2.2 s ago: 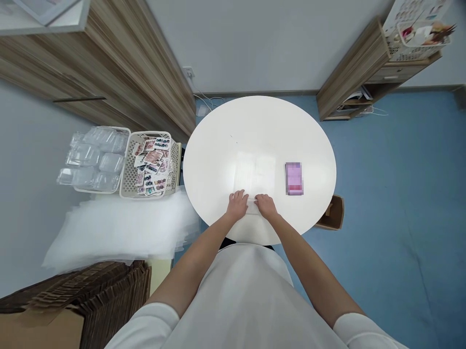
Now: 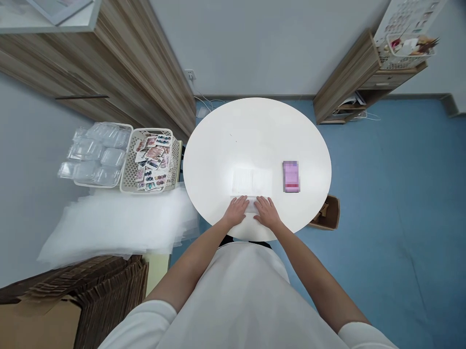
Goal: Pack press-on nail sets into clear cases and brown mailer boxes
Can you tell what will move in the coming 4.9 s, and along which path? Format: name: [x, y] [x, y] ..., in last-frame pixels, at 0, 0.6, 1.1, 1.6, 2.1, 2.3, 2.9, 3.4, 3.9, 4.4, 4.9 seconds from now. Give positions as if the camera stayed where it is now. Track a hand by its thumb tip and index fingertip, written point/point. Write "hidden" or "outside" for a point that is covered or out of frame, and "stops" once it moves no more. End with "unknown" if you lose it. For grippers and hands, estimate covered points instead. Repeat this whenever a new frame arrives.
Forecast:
left hand: [244, 216]/[250, 202] [245, 218]/[250, 209] [244, 195]/[246, 186] [249, 210]/[256, 197] [250, 213]/[253, 198] [249, 212]/[255, 197] [242, 208]/[243, 198] [240, 198]/[227, 199] [244, 199]/[243, 194] [247, 211]/[251, 195] [243, 212]/[251, 197]
right hand: [255, 215]/[253, 203] [258, 218]/[255, 211] [261, 193]/[258, 191] [268, 205]/[270, 200] [262, 197]/[274, 197] [262, 196]/[266, 192] [255, 199]/[250, 194] [253, 201]/[251, 194] [252, 201]/[250, 194] [253, 205]/[252, 191] [257, 209]/[250, 199]

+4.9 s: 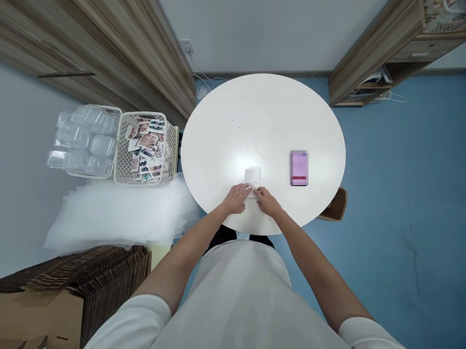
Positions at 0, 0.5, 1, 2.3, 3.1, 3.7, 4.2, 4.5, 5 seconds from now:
white foam wrap around a nail case: [252, 182] [252, 190] [251, 190] [250, 180] [226, 160] stops
brown cardboard mailer box: [39, 320] [39, 320] [39, 320] [39, 320] [39, 320] [39, 320] [39, 320] [39, 320] [58, 304]
left hand: [245, 205]/[254, 190] [247, 210]/[254, 197] [249, 201]/[253, 194] [246, 185]/[241, 181] [221, 166]/[219, 163] [218, 173]/[214, 169] [212, 216]/[211, 210] [150, 267]/[148, 255] outside/[64, 341]
right hand: [260, 202]/[252, 191] [256, 208]/[253, 198] [255, 204]/[253, 195] [256, 189]/[260, 180] [236, 166]/[232, 162] [243, 173]/[247, 165] [236, 197]/[233, 192] [182, 231]/[179, 223] [59, 310]/[45, 304]

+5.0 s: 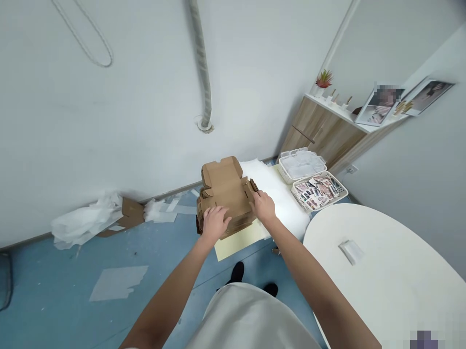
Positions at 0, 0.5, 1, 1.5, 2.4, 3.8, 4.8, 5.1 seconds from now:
brown cardboard mailer box: [226, 191] [229, 188] [229, 183] [265, 187] [364, 300] [348, 293] [335, 300] [338, 295]
left hand: [230, 217]/[231, 211] [225, 214]/[223, 202] [218, 207]/[206, 193] [238, 199]/[231, 187] [361, 300]/[355, 277] [341, 295]/[342, 265] [334, 270]/[337, 276] [333, 269]/[335, 275]
right hand: [252, 202]/[251, 193] [258, 190]/[258, 188] [258, 187]/[257, 179] [315, 217]/[316, 211] outside outside/[383, 341] [376, 346]/[387, 321] [363, 326]/[382, 317]

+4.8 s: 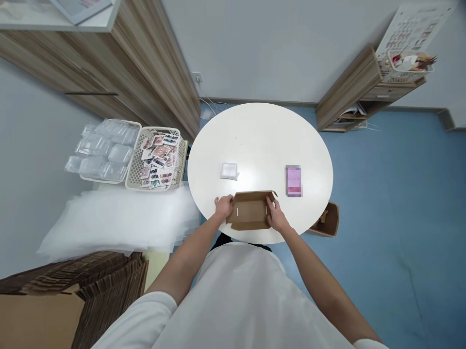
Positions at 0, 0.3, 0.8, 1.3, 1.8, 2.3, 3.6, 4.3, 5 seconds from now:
brown cardboard mailer box: [250, 209] [250, 203] [252, 206] [255, 203] [252, 199] stops
left hand: [229, 203]/[234, 204] [229, 203]/[234, 203] [242, 239]/[245, 213] [247, 229]/[251, 199] [252, 226]/[250, 198] [229, 220]/[224, 198] [230, 211]/[230, 197] [239, 213]/[239, 199] [246, 215]/[240, 199]
right hand: [272, 216]/[267, 196] [262, 215]/[266, 194] [263, 213]/[266, 196] [271, 215]/[268, 198] [258, 228]/[258, 201] [256, 225]/[255, 200] stops

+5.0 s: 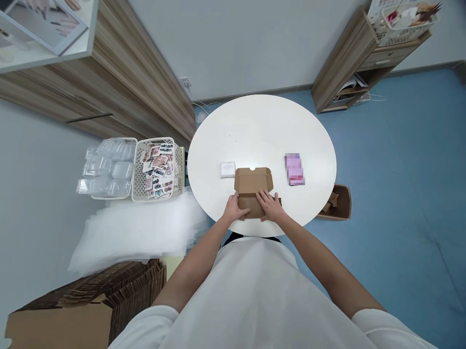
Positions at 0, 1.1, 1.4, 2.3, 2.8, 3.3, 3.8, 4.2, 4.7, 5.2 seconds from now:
brown cardboard mailer box: [253, 194] [252, 197] [250, 198] [251, 197] [251, 192] [252, 193] [251, 192] [251, 192] [253, 184] [255, 182]
left hand: [250, 211]/[242, 196] [243, 205]/[237, 201] [237, 211]/[238, 204] [239, 209]/[235, 204] [254, 220]/[252, 194] [254, 219]/[252, 193] [255, 219]/[251, 193] [255, 218]/[252, 192] [256, 210]/[253, 184] [257, 209]/[254, 183]
right hand: [262, 221]/[256, 195] [261, 222]/[254, 201] [261, 222]/[254, 201] [260, 223]/[253, 199] [261, 221]/[255, 199] [274, 212]/[270, 197] [271, 208]/[273, 197] [266, 205]/[267, 197] [268, 197]/[270, 196] [269, 195]/[271, 195]

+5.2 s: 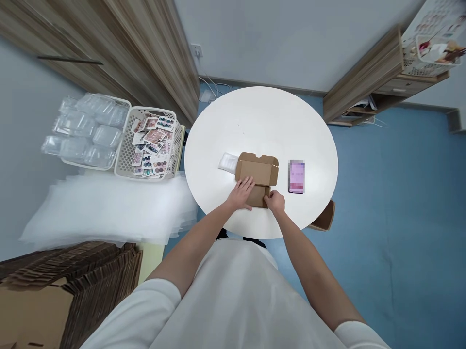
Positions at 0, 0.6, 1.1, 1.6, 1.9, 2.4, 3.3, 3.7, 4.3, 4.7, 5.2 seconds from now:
white foam wrap around a nail case: [228, 162] [228, 162] [228, 162] [228, 162] [228, 162] [227, 166] [262, 186] [261, 188] stops
brown cardboard mailer box: [256, 181] [256, 181] [255, 182] [266, 175] [267, 175] [267, 175] [267, 175] [267, 175] [267, 175] [267, 175] [262, 184]
left hand: [252, 210]/[254, 183] [251, 209]/[252, 188] [239, 195]/[239, 187] [243, 188]/[241, 180] [224, 169]/[217, 160] [220, 169]/[219, 163] [254, 190]/[254, 184] [254, 194]/[255, 186] [248, 184]/[245, 176] [252, 166]/[250, 162] [245, 182]/[245, 167]
right hand: [267, 197]/[268, 198] [267, 198]/[268, 198] [268, 199]/[270, 196] [277, 194]/[281, 188] [240, 187]/[242, 175] [225, 179]/[232, 168] [267, 198]/[268, 191] [264, 199]/[266, 191] [279, 195]/[281, 189] [287, 174]/[288, 171] [281, 186]/[284, 176]

